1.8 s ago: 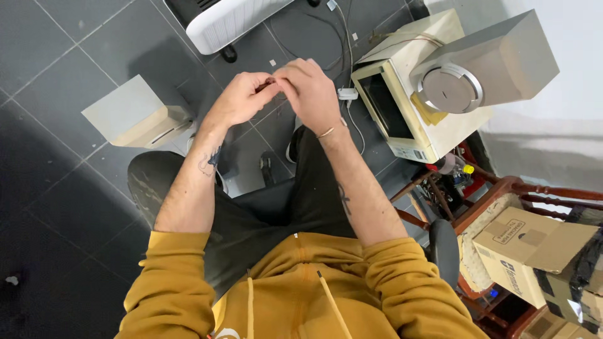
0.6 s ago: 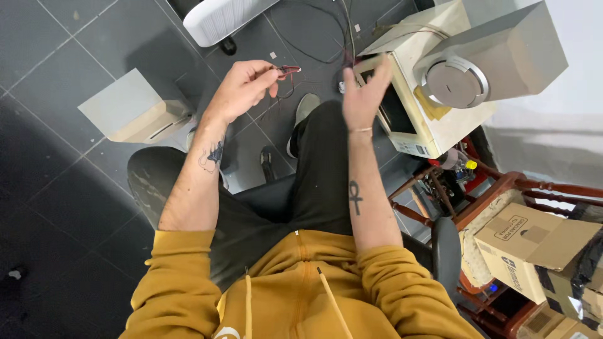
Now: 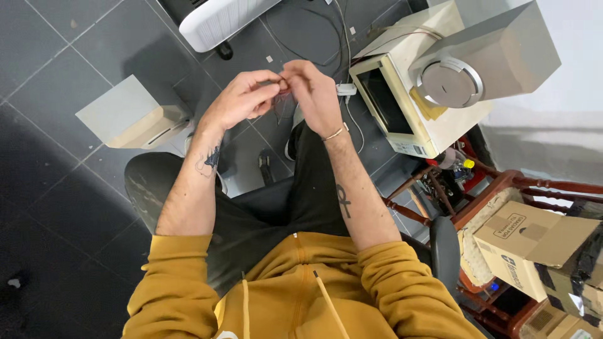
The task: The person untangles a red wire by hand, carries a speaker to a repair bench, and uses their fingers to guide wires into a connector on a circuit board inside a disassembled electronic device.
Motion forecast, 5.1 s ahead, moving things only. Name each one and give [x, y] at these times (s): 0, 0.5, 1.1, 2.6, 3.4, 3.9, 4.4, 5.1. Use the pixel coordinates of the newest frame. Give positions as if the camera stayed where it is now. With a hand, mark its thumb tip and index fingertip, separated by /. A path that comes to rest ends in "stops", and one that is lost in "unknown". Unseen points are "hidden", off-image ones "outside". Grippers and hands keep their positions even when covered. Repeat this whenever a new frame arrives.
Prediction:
red and black speaker wire: [283, 90] [280, 98] [253, 60] [276, 77] [277, 77] [284, 69] [295, 65] [315, 59]
left hand: [278, 87]/[286, 92] [273, 105]/[272, 93] [243, 64]/[241, 46] [252, 70]/[261, 74] [273, 83]/[277, 79] [247, 64]/[252, 66] [238, 97]/[249, 100] [280, 56]/[297, 36]
right hand: [295, 84]/[283, 73] [289, 94]/[293, 95] [338, 89]/[337, 107] [295, 79]/[297, 73] [280, 75]/[278, 74] [308, 58]/[306, 67] [357, 56]/[349, 62] [343, 54]/[335, 63]

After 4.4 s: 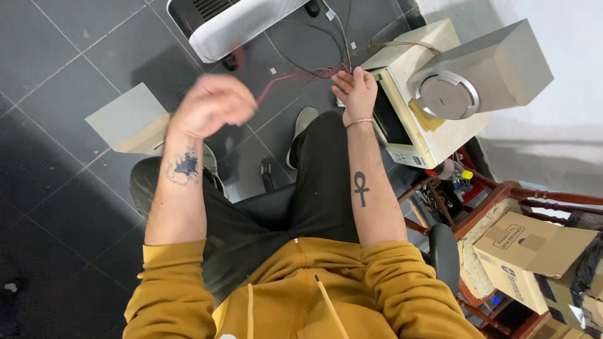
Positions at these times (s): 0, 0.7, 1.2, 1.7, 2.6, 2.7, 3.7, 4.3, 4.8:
red and black speaker wire: [300, 74] [319, 70] [318, 71] [303, 73] [316, 93] [306, 94] [118, 116] [168, 134] [232, 156]
left hand: [246, 103]/[256, 106] [285, 66]/[302, 48] [309, 81]/[308, 92] [305, 101]/[302, 107] [264, 114]/[257, 128] [245, 113]/[240, 128] [11, 130]/[16, 135] [204, 180]/[211, 180] [147, 203]/[150, 206]
right hand: [359, 68]/[351, 74] [346, 65]/[338, 73] [341, 69]/[335, 76] [326, 75]/[320, 78] [372, 67]/[358, 59] [381, 69]/[370, 60] [483, 145]/[474, 140] [210, 121]/[183, 139] [472, 3]/[447, 34]

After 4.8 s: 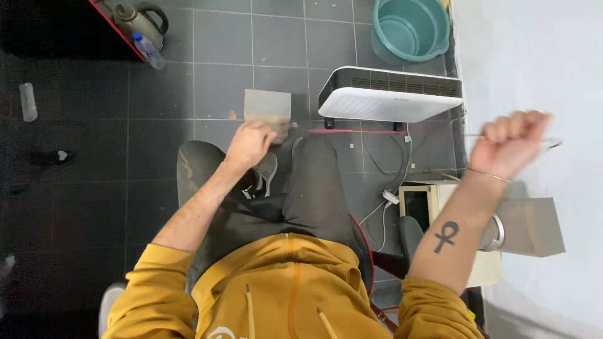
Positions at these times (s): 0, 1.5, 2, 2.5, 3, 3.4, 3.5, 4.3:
red and black speaker wire: [363, 132] [293, 111] [290, 110] [251, 102] [169, 37] [139, 72] [130, 65] hidden
grey speaker box: [268, 111] [223, 85] [146, 72] [116, 79] [87, 72] [87, 72] [87, 72] hidden
left hand: [277, 135]/[271, 141] [240, 125]/[247, 82] [180, 95]/[147, 59] [145, 100]/[114, 72] [179, 60]/[187, 45] [14, 39]/[66, 62] outside/[50, 52] outside
right hand: [541, 114]/[523, 124] [268, 94]/[264, 107] [267, 97]/[267, 108] [227, 92]/[227, 109] [188, 85]/[197, 93] [187, 66]/[191, 72] [186, 69]/[188, 64] [74, 81]/[70, 79]

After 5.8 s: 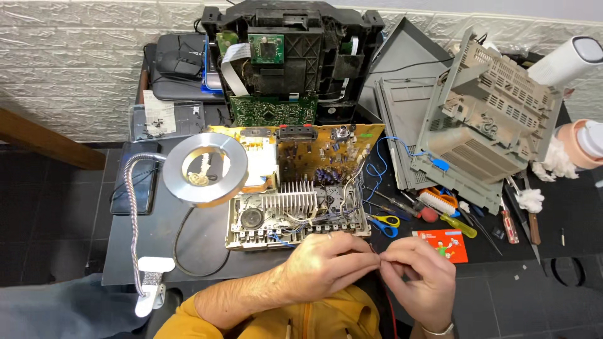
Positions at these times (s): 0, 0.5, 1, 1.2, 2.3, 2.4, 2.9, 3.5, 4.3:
red and black speaker wire: [379, 256] [376, 270] [369, 275] [368, 265] [364, 277] [363, 277] [354, 263] [353, 254] [347, 259]
left hand: [372, 266]/[376, 258] [364, 271]/[368, 263] [353, 272]/[364, 242] [346, 262]/[358, 235] [353, 252]/[356, 252] [351, 251]/[355, 235] [346, 276]/[348, 260] [342, 259]/[343, 256] [337, 241]/[341, 227]
right hand: [382, 256]/[382, 260] [380, 269]/[384, 276] [380, 267]/[386, 270] [380, 252]/[385, 254] [367, 257]/[361, 260] [366, 254]/[360, 255] [359, 239]/[356, 238] [360, 235]/[359, 234] [347, 244]/[345, 245]

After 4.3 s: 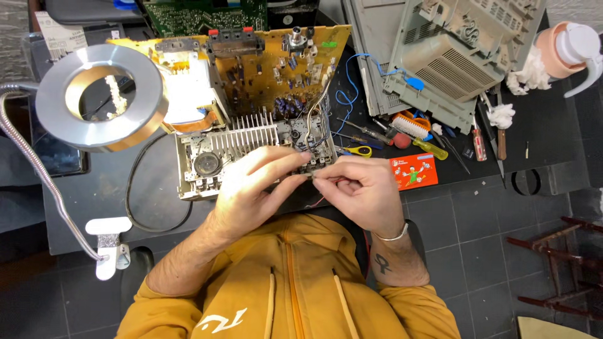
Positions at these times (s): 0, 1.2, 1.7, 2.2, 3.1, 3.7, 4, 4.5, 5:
red and black speaker wire: [318, 193] [304, 206] [300, 204] [307, 209] [304, 209] [306, 216] [358, 194] hidden hidden
left hand: [305, 175]/[308, 159] [291, 198]/[292, 176] [295, 206]/[295, 197] [301, 210]/[300, 212] [296, 206]/[294, 208] [301, 213]/[297, 214] [300, 223]/[298, 227] [199, 297]/[199, 285] [19, 208]/[22, 213]
right hand: [318, 178]/[315, 178] [308, 206]/[310, 206] [307, 204]/[306, 204] [311, 202]/[311, 203] [313, 208]/[314, 213] [315, 210]/[316, 215] [358, 200]/[361, 202] unknown

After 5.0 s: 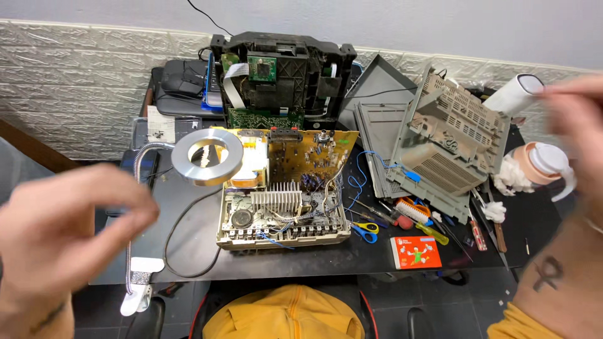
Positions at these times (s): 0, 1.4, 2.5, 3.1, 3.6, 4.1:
red and black speaker wire: hidden [305, 92] [299, 77] [346, 189] [344, 184] [342, 183]
left hand: [154, 208]/[151, 212] [298, 99]/[274, 112] [292, 78]/[292, 105] [271, 127]/[273, 130] [278, 128]/[279, 132] [278, 129]/[278, 134]
right hand: [508, 91]/[504, 90] [302, 88]/[307, 88] [306, 81]/[301, 75] [286, 112]/[278, 116] [285, 125]/[280, 129] [284, 124]/[280, 129]

